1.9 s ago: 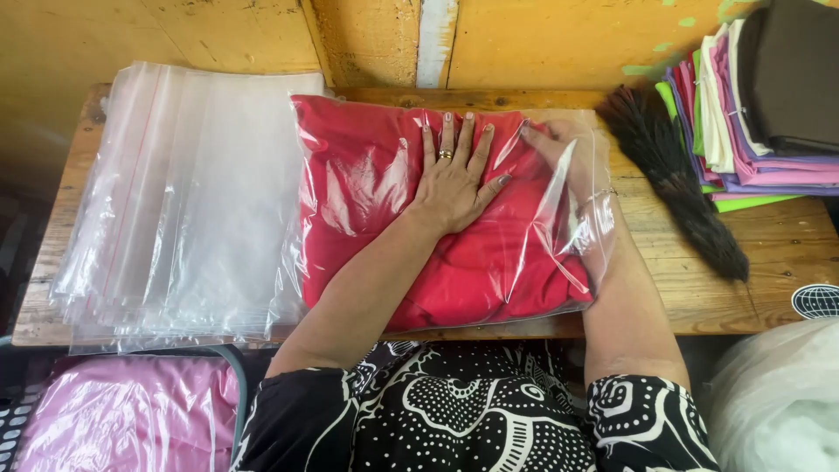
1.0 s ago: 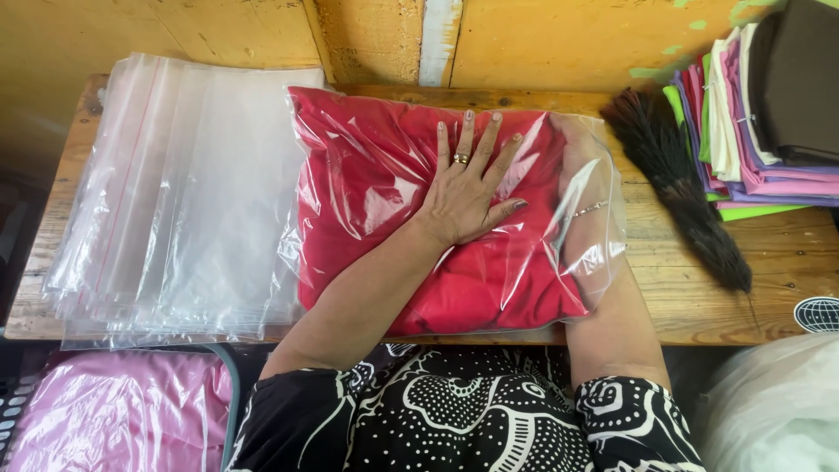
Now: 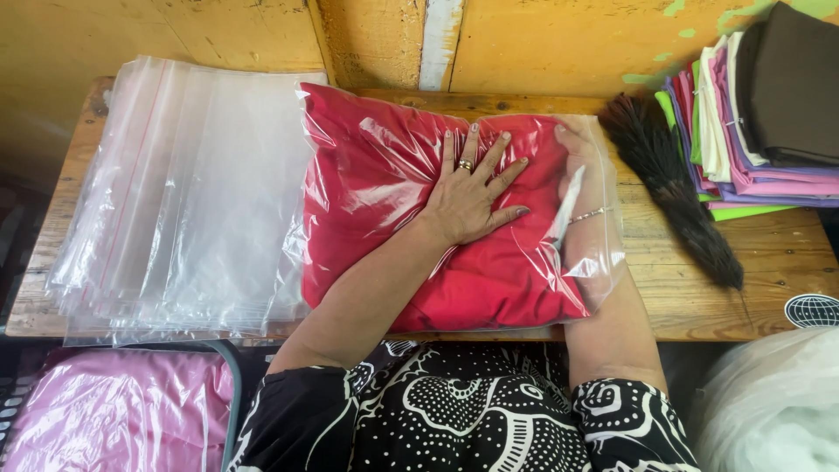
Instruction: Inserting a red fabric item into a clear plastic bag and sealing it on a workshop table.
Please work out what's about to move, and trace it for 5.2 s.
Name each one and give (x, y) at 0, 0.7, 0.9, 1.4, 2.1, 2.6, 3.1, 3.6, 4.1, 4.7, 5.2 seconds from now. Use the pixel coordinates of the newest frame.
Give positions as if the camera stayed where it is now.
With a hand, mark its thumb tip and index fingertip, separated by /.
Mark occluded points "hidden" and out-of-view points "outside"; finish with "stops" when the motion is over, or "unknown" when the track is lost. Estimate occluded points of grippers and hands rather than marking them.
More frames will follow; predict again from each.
red fabric cushion: (439, 214) (435, 217) (429, 215) (415, 218) stops
clear plastic zip bag: (455, 214) (446, 217) (442, 215) (428, 218) (425, 217) stops
left hand: (527, 211)/(527, 160) (525, 192)/(516, 145) (514, 193)/(504, 140) (561, 176)/(551, 109) (544, 191)/(531, 146) (543, 190)/(530, 148) (540, 177)/(531, 143) (536, 175)/(527, 142) (537, 173)/(528, 139) (543, 194)/(528, 143) (543, 190)/(526, 143)
right hand: (551, 113)/(550, 109) (560, 125)/(552, 129) (555, 146)/(553, 138) (543, 145)/(537, 143) (561, 133)/(548, 159) (555, 157)/(551, 171) (572, 309)/(567, 300) (580, 288)/(569, 298) (539, 304)/(538, 306) (551, 312)/(565, 336) (560, 317)/(569, 324)

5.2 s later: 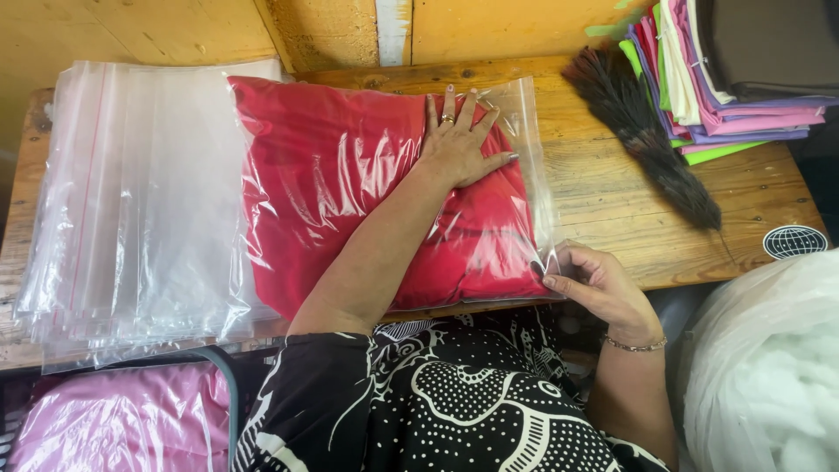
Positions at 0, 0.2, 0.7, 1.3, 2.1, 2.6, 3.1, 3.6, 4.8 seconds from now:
clear plastic zip bag: (396, 197) (397, 196) (401, 194) (393, 195) (397, 214) stops
left hand: (518, 155)/(496, 108) (516, 153)/(495, 107) (520, 148)/(497, 106) (516, 157)/(493, 107) (517, 161)/(493, 120) (519, 157)/(494, 117) (518, 157)/(495, 117) (520, 164)/(499, 115) (490, 114)/(478, 85)
right hand: (546, 279)/(555, 285) (549, 259)/(540, 237) (524, 195)/(519, 187) (513, 264)/(525, 263) (558, 264)/(547, 264) (545, 289)/(553, 272) (535, 282)/(537, 280) (611, 223)/(611, 224) (490, 123)/(509, 97)

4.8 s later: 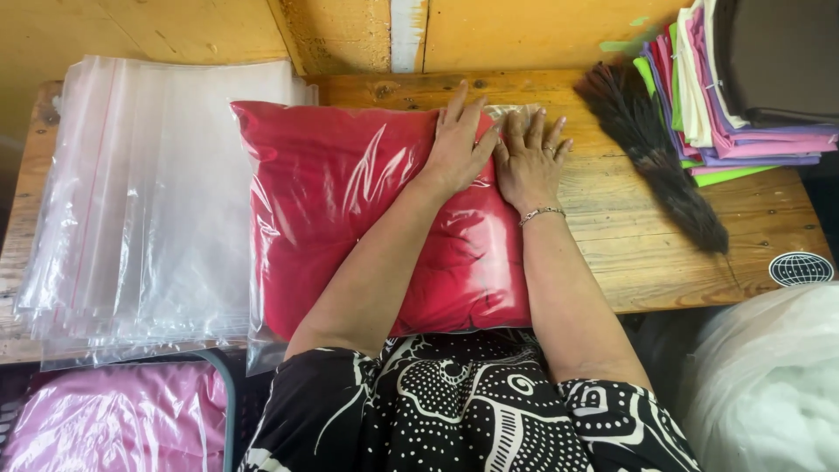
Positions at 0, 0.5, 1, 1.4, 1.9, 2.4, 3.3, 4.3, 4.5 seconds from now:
left hand: (496, 128)/(485, 97) (480, 119)/(457, 90) (441, 152)/(414, 107) (442, 156)/(415, 110) (447, 160)/(418, 115) (449, 163)/(420, 118) (446, 166)/(421, 121) (431, 155)/(419, 114) (429, 150)/(418, 112)
right hand: (495, 136)/(516, 110) (490, 136)/(510, 113) (493, 135)/(512, 112) (494, 133)/(519, 108) (495, 135)/(519, 107) (494, 135)/(517, 108) (511, 132)/(541, 109) (435, 169)/(456, 132) (435, 165)/(455, 126)

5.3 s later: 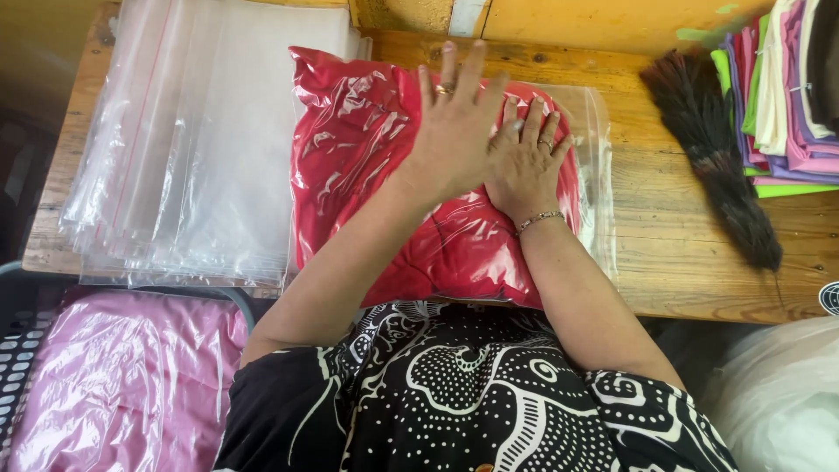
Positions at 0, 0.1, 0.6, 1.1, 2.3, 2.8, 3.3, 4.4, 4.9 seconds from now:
clear plastic zip bag: (450, 185) (449, 185) (450, 185) (451, 184) (446, 195) (440, 196) (439, 194) stops
left hand: (518, 119)/(503, 74) (563, 158)/(543, 106) (526, 221)/(490, 148) (528, 224)/(488, 148) (513, 40)/(530, 48) (552, 113)/(536, 79) (552, 127)/(540, 79) (566, 95)/(575, 82) (572, 100)/(575, 92)
right hand: (478, 147)/(513, 101) (481, 147)/(514, 99) (480, 141)/(512, 99) (481, 144)/(511, 104) (484, 147)/(508, 109) (590, 123)/(621, 97) (580, 115)/(604, 113) (577, 110)/(581, 106) (575, 103)/(585, 98)

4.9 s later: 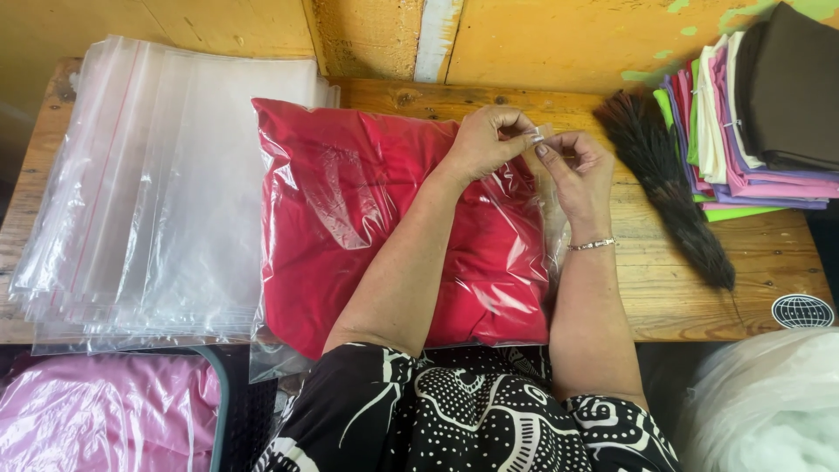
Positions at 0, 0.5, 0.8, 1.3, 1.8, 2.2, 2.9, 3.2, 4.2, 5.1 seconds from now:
left hand: (535, 141)/(537, 133) (535, 142)/(538, 136) (534, 143)/(534, 139) (536, 144)/(537, 140) (531, 156)/(536, 136) (528, 158)/(535, 139) (530, 148)/(536, 139) (532, 149)/(534, 142) (528, 130)/(526, 127) (528, 150)/(529, 147)

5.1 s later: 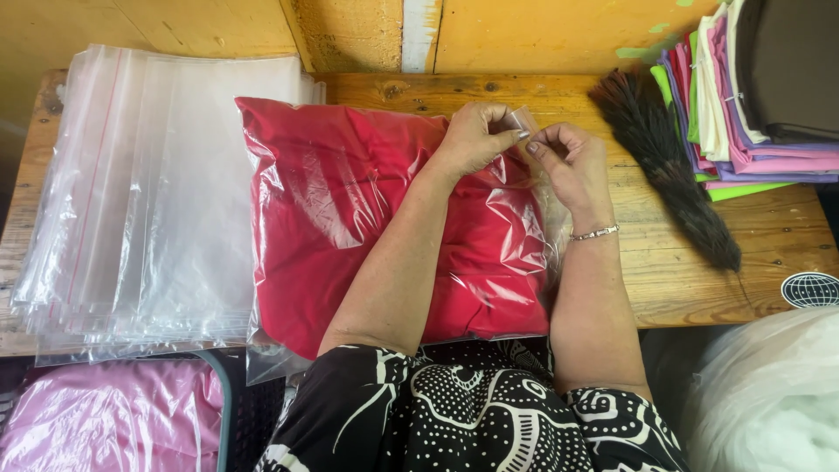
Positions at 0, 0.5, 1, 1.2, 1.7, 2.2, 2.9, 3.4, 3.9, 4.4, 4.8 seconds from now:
left hand: (518, 138)/(519, 134) (522, 140)/(523, 134) (518, 123)/(513, 116) (520, 127)/(517, 121) (523, 134)/(520, 128) (525, 130)/(520, 123) (527, 120)/(512, 113) (529, 136)/(517, 88) (530, 121)/(521, 109) (524, 114)/(513, 103) (516, 96)/(500, 102)
right hand: (528, 142)/(531, 140) (524, 141)/(527, 138) (534, 143)/(535, 140) (535, 143)/(535, 142) (531, 137)/(533, 136) (533, 140)/(535, 138) (534, 150)/(538, 142) (533, 148)/(538, 143) (531, 149)/(535, 147) (543, 160)/(542, 156) (552, 191)/(559, 212)

